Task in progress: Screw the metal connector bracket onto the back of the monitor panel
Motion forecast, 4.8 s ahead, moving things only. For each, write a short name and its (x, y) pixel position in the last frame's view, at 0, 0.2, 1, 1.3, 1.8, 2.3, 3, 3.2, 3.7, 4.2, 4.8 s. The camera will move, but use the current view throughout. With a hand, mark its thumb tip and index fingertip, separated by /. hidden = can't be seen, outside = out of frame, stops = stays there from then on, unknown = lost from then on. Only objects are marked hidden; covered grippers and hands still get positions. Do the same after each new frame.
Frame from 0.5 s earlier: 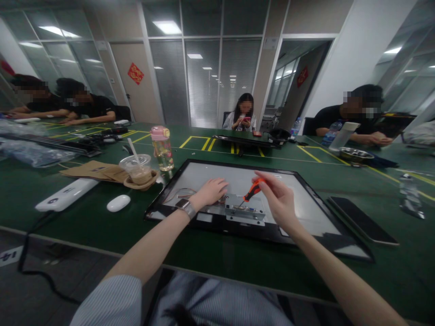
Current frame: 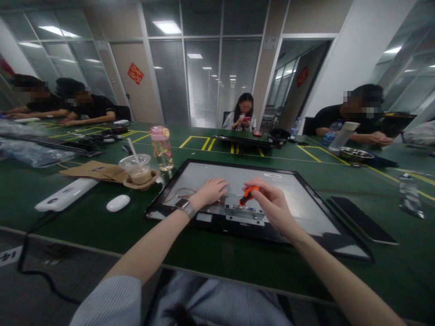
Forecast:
right hand: (251, 191)/(243, 187) (255, 185)/(244, 182) (255, 188)/(251, 189) (255, 186)/(247, 179) (254, 188)/(248, 189) (256, 183)/(248, 179) (250, 191)/(246, 184) (249, 190)/(248, 187) (258, 185)/(250, 184) (261, 182)/(253, 183) (261, 182)/(253, 185)

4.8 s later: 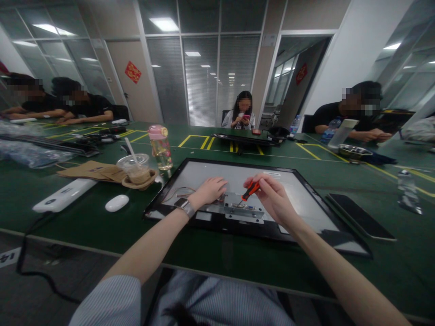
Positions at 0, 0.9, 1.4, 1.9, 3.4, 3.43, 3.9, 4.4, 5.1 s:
right hand: (259, 180)/(252, 183) (256, 185)/(247, 185) (253, 184)/(248, 181) (251, 187)/(248, 183) (258, 181)/(250, 182) (258, 181)/(251, 182) (263, 175)/(258, 181) (255, 182)/(247, 181) (262, 178)/(256, 179)

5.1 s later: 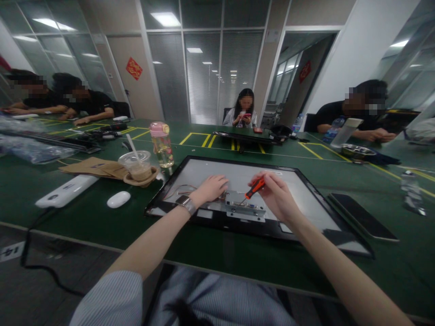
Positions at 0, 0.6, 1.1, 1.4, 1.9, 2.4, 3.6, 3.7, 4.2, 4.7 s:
right hand: (265, 176)/(258, 177) (260, 181)/(254, 180) (262, 179)/(256, 178) (260, 182)/(251, 177) (261, 178)/(253, 179) (258, 182)/(254, 180) (257, 184)/(253, 182) (256, 185)/(252, 184) (262, 178)/(253, 175) (262, 179)/(252, 176)

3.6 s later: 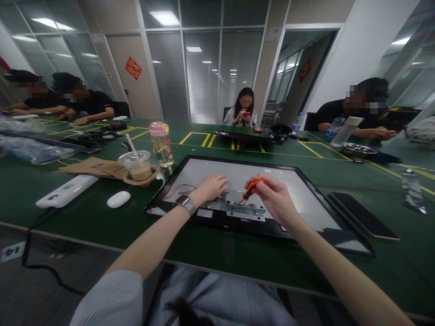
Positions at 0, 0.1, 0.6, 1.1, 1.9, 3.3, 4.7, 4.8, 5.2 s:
right hand: (257, 183)/(253, 181) (256, 184)/(252, 184) (262, 177)/(253, 174) (262, 178)/(252, 175) (256, 180)/(255, 176) (260, 180)/(256, 181) (250, 191)/(252, 193) (250, 191)/(253, 192) (247, 194)/(252, 193)

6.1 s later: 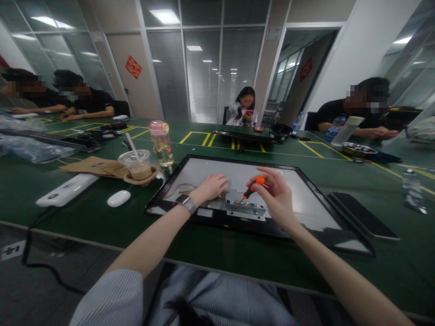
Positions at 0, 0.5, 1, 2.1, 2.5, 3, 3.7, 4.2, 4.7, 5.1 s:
right hand: (252, 184)/(254, 169) (260, 178)/(253, 171) (256, 181)/(252, 179) (254, 185)/(249, 178) (257, 182)/(250, 176) (256, 183)/(249, 178) (256, 185)/(250, 181) (260, 181)/(253, 179) (258, 183)/(251, 175) (253, 186)/(250, 177)

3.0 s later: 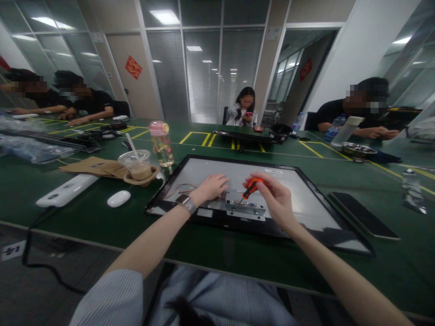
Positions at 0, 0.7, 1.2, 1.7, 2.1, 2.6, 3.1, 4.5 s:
right hand: (256, 183)/(249, 178) (256, 185)/(250, 181) (260, 181)/(253, 179) (257, 183)/(250, 175) (253, 186)/(249, 177) (256, 188)/(249, 176) (251, 190)/(245, 181) (249, 191)/(246, 175)

